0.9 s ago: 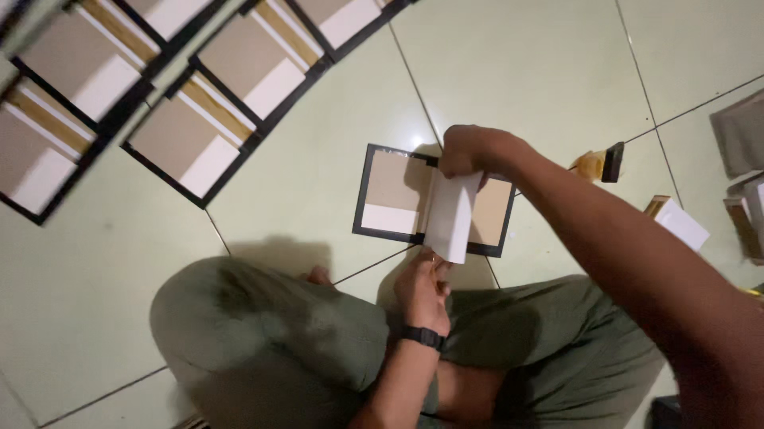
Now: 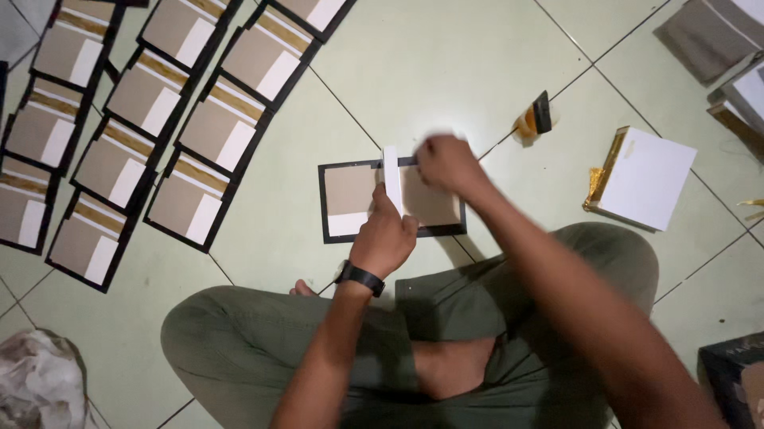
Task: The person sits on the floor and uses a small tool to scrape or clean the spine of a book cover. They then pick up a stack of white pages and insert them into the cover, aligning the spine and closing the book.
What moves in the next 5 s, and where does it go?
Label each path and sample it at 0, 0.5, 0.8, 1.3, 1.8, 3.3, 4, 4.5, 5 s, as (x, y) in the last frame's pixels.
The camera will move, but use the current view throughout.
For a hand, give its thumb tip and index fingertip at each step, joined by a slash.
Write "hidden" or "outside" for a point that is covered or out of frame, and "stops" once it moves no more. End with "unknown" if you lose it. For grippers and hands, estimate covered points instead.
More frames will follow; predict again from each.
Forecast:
block of white pages: (392, 179) (394, 178) (395, 183) (394, 188) (394, 189) (404, 186) (403, 193) (396, 194) (403, 211)
black book cover with tan lining: (399, 199) (399, 199) (399, 199) (400, 193) (398, 194) (383, 194) (384, 196) (389, 203) (391, 213)
left hand: (407, 220)/(380, 188) (404, 225)/(379, 188) (404, 225)/(381, 190) (402, 227)/(372, 190) (398, 229)/(373, 190) (418, 228)/(394, 193) (348, 208)/(335, 200) (380, 199)/(381, 189) (387, 205)/(389, 192)
right hand: (423, 147)/(424, 160) (421, 240)/(419, 240) (427, 235)/(421, 232) (451, 212)/(468, 189) (454, 200)/(450, 197) (403, 205)/(415, 190) (399, 206)/(415, 193) (399, 219)/(409, 213) (419, 266)/(421, 276)

